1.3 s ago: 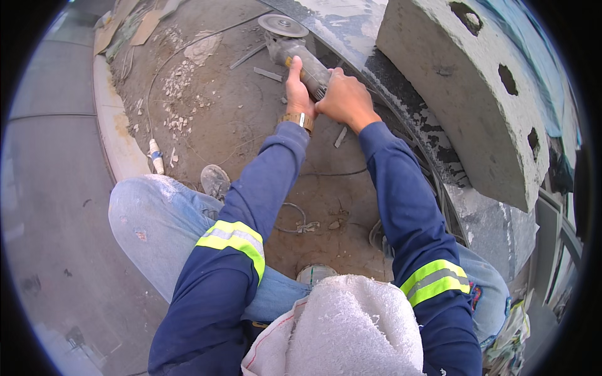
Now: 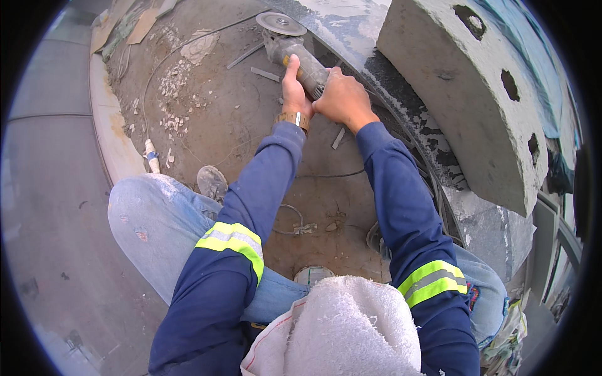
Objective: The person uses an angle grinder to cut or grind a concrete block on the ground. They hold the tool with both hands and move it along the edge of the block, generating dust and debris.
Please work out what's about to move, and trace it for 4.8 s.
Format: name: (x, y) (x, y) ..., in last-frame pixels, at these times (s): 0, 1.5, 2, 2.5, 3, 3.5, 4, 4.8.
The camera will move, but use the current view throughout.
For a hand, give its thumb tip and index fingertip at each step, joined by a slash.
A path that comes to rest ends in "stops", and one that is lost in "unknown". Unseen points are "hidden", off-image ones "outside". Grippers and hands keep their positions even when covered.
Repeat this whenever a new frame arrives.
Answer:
grey angle grinder: (299, 56) (291, 47) (292, 51) (299, 58) (302, 60) (304, 63) (302, 59) (299, 53)
left hand: (290, 55)/(311, 56) (282, 42)/(303, 44) (284, 47)/(305, 50) (290, 55)/(312, 57) (292, 58)/(315, 61) (296, 61)/(318, 65) (294, 57)/(315, 59) (293, 51)/(311, 53)
right hand: (323, 100)/(334, 78) (312, 85)/(325, 65) (317, 91)/(328, 71) (322, 102)/(334, 81) (325, 108)/(338, 79) (327, 110)/(339, 85) (326, 107)/(339, 77) (321, 99)/(337, 69)

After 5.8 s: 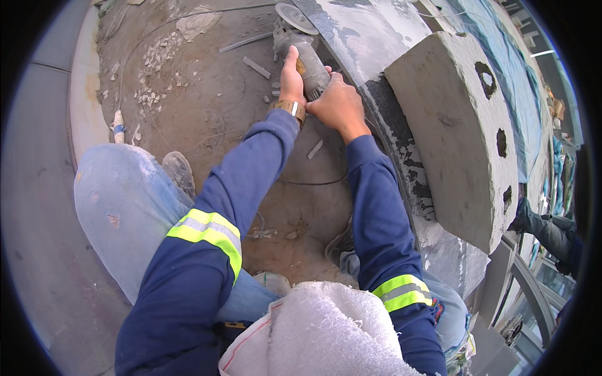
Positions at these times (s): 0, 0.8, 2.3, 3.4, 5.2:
grey angle grinder: (304, 55) (304, 67) (308, 51) (318, 68) (315, 71)
left hand: (289, 45)/(314, 55) (288, 51)/(313, 64) (292, 40)/(318, 51) (302, 54)/(329, 66) (298, 55)/(325, 67)
right hand: (307, 106)/(334, 78) (313, 115)/(335, 93) (308, 100)/(340, 72) (315, 120)/(350, 98) (315, 121)/(346, 97)

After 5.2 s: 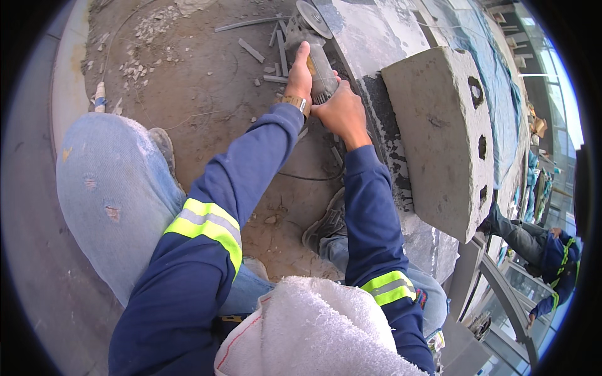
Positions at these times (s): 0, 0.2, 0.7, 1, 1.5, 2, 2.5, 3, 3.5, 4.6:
grey angle grinder: (315, 57) (316, 57) (316, 59) (313, 61) (313, 63) (309, 53) (246, 50) (215, 68) (231, 76) (218, 88)
left hand: (302, 40)/(323, 55) (301, 42)/(323, 57) (303, 45)/(325, 61) (300, 45)/(323, 61) (299, 43)/(324, 62) (293, 33)/(316, 52) (245, 35)/(260, 44) (187, 36)/(201, 41) (195, 33)/(211, 39) (181, 46)/(196, 47)
right hand: (309, 105)/(340, 86) (309, 109)/(342, 88) (313, 111)/(342, 90) (309, 112)/(341, 92) (312, 109)/(338, 90) (308, 100)/(332, 76) (250, 95)/(278, 74) (344, 123)/(347, 106) (379, 129)/(387, 124) (373, 88)/(379, 62)

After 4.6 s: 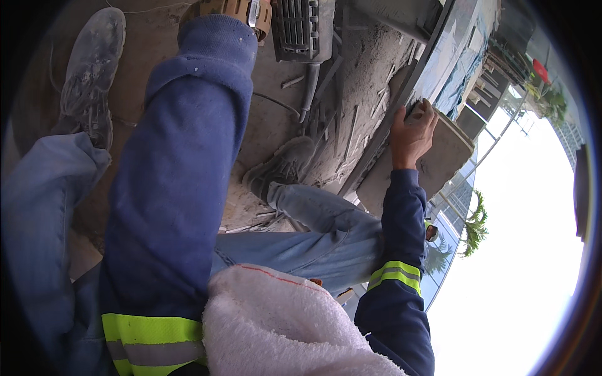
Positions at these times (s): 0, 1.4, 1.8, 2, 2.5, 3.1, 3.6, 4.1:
grey angle grinder: (304, 19) outside outside outside hidden outside outside hidden
white paint can with green markings: (205, 217) (205, 217) (205, 217) (205, 217) (205, 217) (205, 217) (174, 223) (191, 229)
right hand: (402, 108)/(425, 99) (397, 96)/(422, 79) (398, 111)/(425, 98) (445, 237)/(456, 234) (315, 201)/(311, 191) (236, 222)/(236, 202) (193, 251)/(198, 225) (214, 194)/(223, 178)

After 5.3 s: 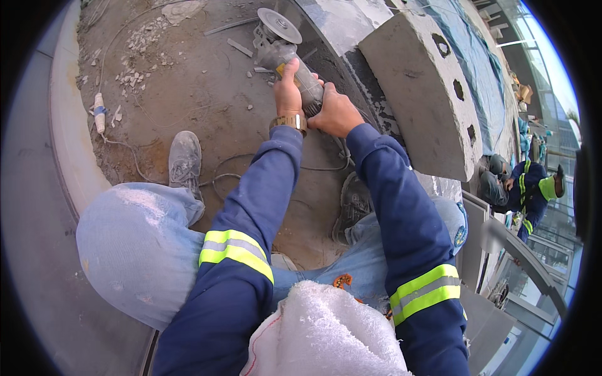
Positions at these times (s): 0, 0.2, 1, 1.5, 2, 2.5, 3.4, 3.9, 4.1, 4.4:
grey angle grinder: (293, 68) (292, 67) (301, 66) (387, 19) (390, 32) (385, 34) (380, 38) (379, 40) (378, 40) (362, 43)
left hand: (293, 60)/(304, 69) (290, 61)/(303, 70) (277, 59)/(307, 63) (341, 45)/(344, 53) (341, 49)/(342, 51) (354, 61)/(348, 65) (360, 72)/(354, 81) (338, 54)/(342, 57) (340, 50)/(343, 56) (334, 62)/(341, 68)
right hand: (306, 120)/(325, 92) (300, 113)/(323, 92) (312, 108)/(331, 90) (374, 72)/(386, 62) (376, 85)/(389, 74) (376, 88)/(385, 79) (370, 92)/(380, 81) (370, 93)/(380, 83) (368, 95)/(380, 82) (356, 95)/(368, 80)

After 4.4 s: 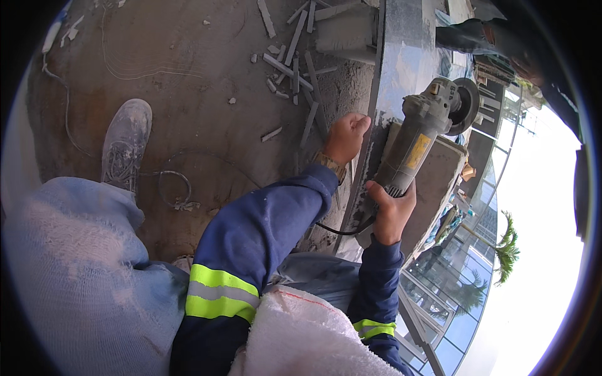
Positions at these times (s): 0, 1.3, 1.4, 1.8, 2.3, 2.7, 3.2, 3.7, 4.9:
grey angle grinder: (417, 139) (340, 106) (339, 109) (346, 110) (346, 113) (346, 106) (348, 94) (349, 86) (351, 82)
left hand: (370, 116)/(368, 121) (337, 87)/(346, 104) (337, 88)/(346, 105) (348, 92)/(353, 109) (346, 91)/(353, 110) (346, 84)/(353, 103) (345, 71)/(351, 93) (348, 60)/(354, 83) (350, 58)/(355, 80)
right hand: (373, 183)/(391, 169) (317, 160)/(344, 150) (315, 160)/(344, 150) (318, 158)/(346, 153) (318, 158)/(347, 152) (321, 155)/(348, 146) (323, 145)/(347, 137) (324, 134)/(349, 127) (327, 130)/(349, 123)

